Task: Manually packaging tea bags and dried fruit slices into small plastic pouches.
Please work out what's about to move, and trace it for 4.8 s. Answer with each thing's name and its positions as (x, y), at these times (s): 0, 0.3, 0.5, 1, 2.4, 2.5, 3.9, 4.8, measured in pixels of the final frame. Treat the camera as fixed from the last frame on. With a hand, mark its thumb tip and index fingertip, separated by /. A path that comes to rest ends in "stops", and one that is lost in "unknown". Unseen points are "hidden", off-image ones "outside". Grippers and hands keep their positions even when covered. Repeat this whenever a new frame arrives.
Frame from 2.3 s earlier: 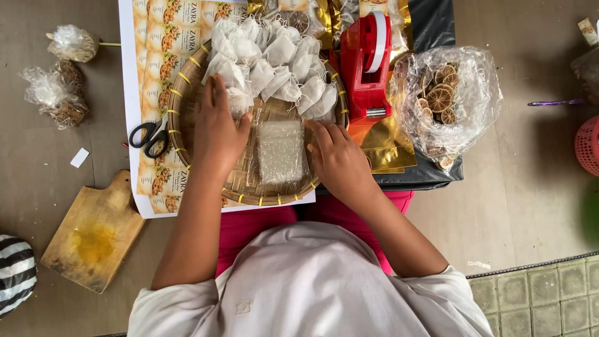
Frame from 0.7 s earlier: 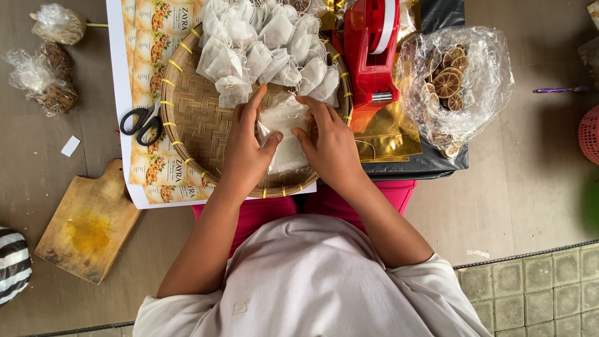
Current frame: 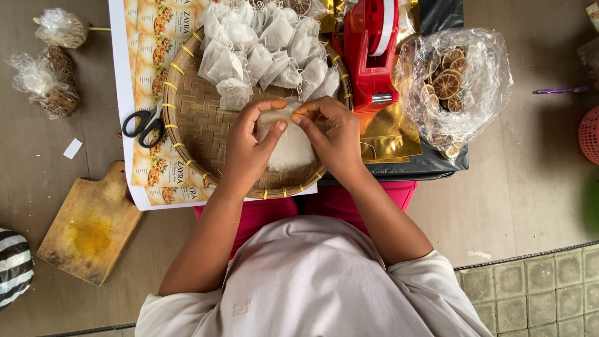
red tape dispenser: (371, 56) (371, 56) (371, 56) (371, 56) (372, 49) (374, 52) (373, 74) (373, 74)
right hand: (293, 116)/(297, 115) (300, 113)/(292, 106) (304, 117)/(297, 100) (300, 119)/(303, 110) (365, 39)/outside (368, 43)/outside (303, 117)/(297, 115) (294, 115)/(299, 110)

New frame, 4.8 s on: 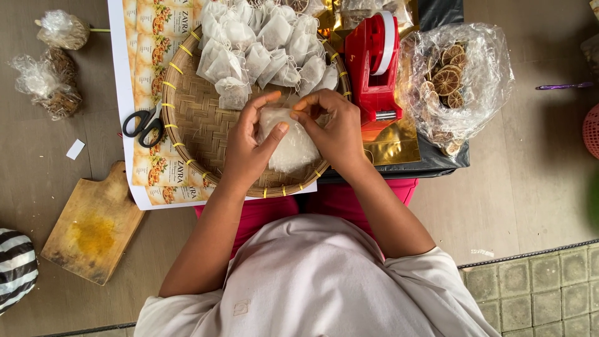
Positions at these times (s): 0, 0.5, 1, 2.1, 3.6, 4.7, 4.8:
left hand: (287, 123)/(277, 94) (279, 117)/(277, 116) (276, 114)/(276, 114) (277, 132)/(279, 113) (289, 144)/(274, 128) (270, 119)/(260, 115) (272, 119)/(262, 113)
right hand: (293, 113)/(297, 108) (289, 118)/(303, 111) (293, 116)/(296, 118) (289, 122)/(277, 99) (300, 120)/(290, 114) (294, 120)/(306, 101) (292, 125)/(305, 98)

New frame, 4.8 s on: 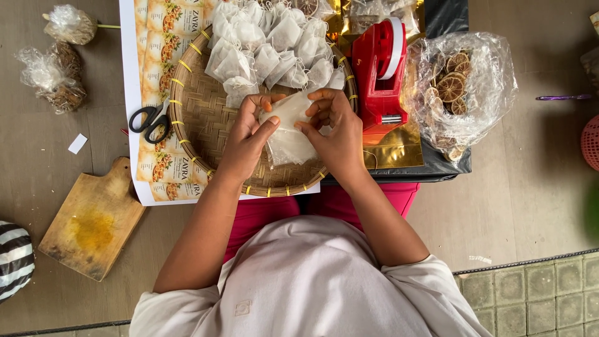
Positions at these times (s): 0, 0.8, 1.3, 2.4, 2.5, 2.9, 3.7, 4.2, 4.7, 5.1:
stack of clear plastic pouches: (291, 132) (293, 132) (290, 128) (292, 127) (292, 127) (289, 127) (283, 136) (289, 126) (277, 127) (276, 132)
single clear dotted pouch: hidden hidden hidden hidden hidden hidden hidden (305, 67) (289, 77) (289, 77)
left hand: (278, 118)/(268, 111) (286, 124)/(275, 117) (281, 125)/(272, 110) (274, 117)/(276, 91) (274, 116)/(275, 90) (288, 119)/(277, 89) (271, 117)/(274, 91) (261, 114)/(261, 85) (252, 100)/(249, 80) (274, 122)/(250, 88)
right hand: (297, 124)/(312, 98) (308, 122)/(310, 89) (300, 135)/(311, 75) (306, 145)/(291, 79) (307, 149)/(287, 83) (290, 136)/(297, 74) (296, 143)/(290, 76) (320, 58)/(325, 26) (303, 128)/(302, 102) (300, 126)/(303, 107)

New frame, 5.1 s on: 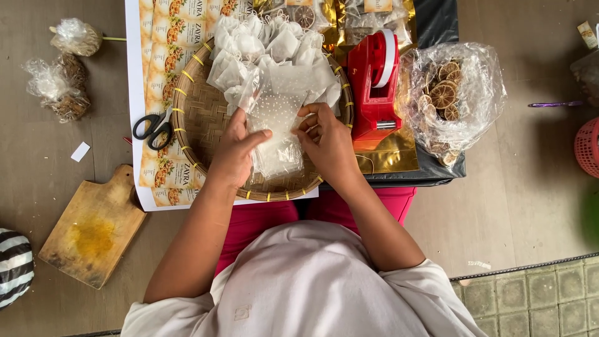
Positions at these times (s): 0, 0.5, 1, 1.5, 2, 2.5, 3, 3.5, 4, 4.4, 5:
stack of clear plastic pouches: (276, 139) (278, 142) (277, 141) (266, 129) (267, 128) (274, 149) (286, 153) (285, 158) stops
single clear dotted pouch: (284, 86) (284, 94) (271, 102) (305, 101) (304, 93) (301, 94) (300, 92) (275, 117) (269, 114) (284, 115) (262, 97)
left hand: (274, 129)/(251, 97) (273, 148)/(259, 113) (271, 144)/(267, 114) (259, 130)/(236, 91) (258, 128)/(237, 96) (267, 132)/(268, 119) (278, 125)/(280, 108) (290, 127)/(282, 111) (278, 117)/(273, 113) (287, 128)/(283, 116) (271, 111)/(269, 113)
right hand: (299, 132)/(302, 114) (305, 106)/(311, 92) (280, 114)/(285, 98) (302, 113)/(316, 101) (292, 125)/(308, 82) (283, 153)/(292, 105) (313, 90)/(317, 85) (288, 116)/(288, 90) (296, 105)/(295, 102) (293, 115)/(298, 112) (340, 89)/(334, 70)

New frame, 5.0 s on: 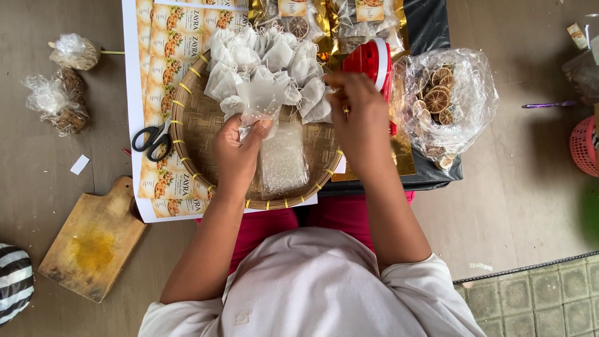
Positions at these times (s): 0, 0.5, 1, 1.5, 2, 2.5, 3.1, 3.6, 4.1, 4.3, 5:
single clear dotted pouch: (259, 105) (268, 110) (265, 111) (268, 113) (263, 118) (266, 122) (272, 122) (273, 118) (270, 114) stops
white tea bag: (312, 95) (304, 101) (303, 104) (313, 90) (292, 101) (286, 109) (280, 117) (272, 126) (271, 126) (267, 127) (265, 126)
left hand: (268, 118)/(266, 120) (274, 120)/(270, 125) (274, 118)/(271, 127) (277, 127)/(274, 124) (277, 129)/(274, 123) (280, 131)/(274, 116) (278, 131)/(278, 119) (280, 129)/(275, 110) (272, 127)/(270, 108) stops
right hand: (334, 95)/(327, 78) (306, 112)/(302, 96) (312, 104)/(310, 91) (321, 97)/(335, 89) (294, 105)/(298, 90) (290, 113)/(303, 94) (285, 113)/(296, 107) (287, 110)/(275, 112) (289, 130)/(270, 108) (279, 131)/(278, 117) (276, 135)/(278, 120)

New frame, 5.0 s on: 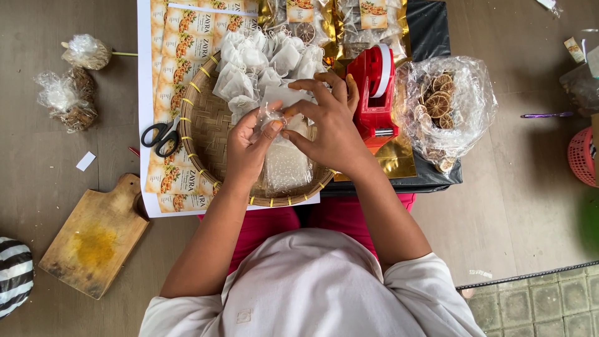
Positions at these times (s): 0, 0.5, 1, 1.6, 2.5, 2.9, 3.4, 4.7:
dried citrus slice: hidden hidden hidden hidden (441, 95) (337, 97) (296, 114) (292, 115)
left hand: (280, 122)/(278, 104) (283, 125)/(284, 111) (285, 129)/(280, 104) (277, 128)/(271, 103) (281, 130)/(277, 105) (286, 134)/(282, 106) (290, 137)/(283, 119) (285, 132)/(279, 100)
right hand: (285, 133)/(287, 119) (284, 136)/(280, 121) (285, 123)/(292, 119) (460, 93)/(456, 76) (450, 92)/(451, 83) (346, 102)/(354, 82) (305, 109)/(304, 99) (304, 105)/(297, 103)

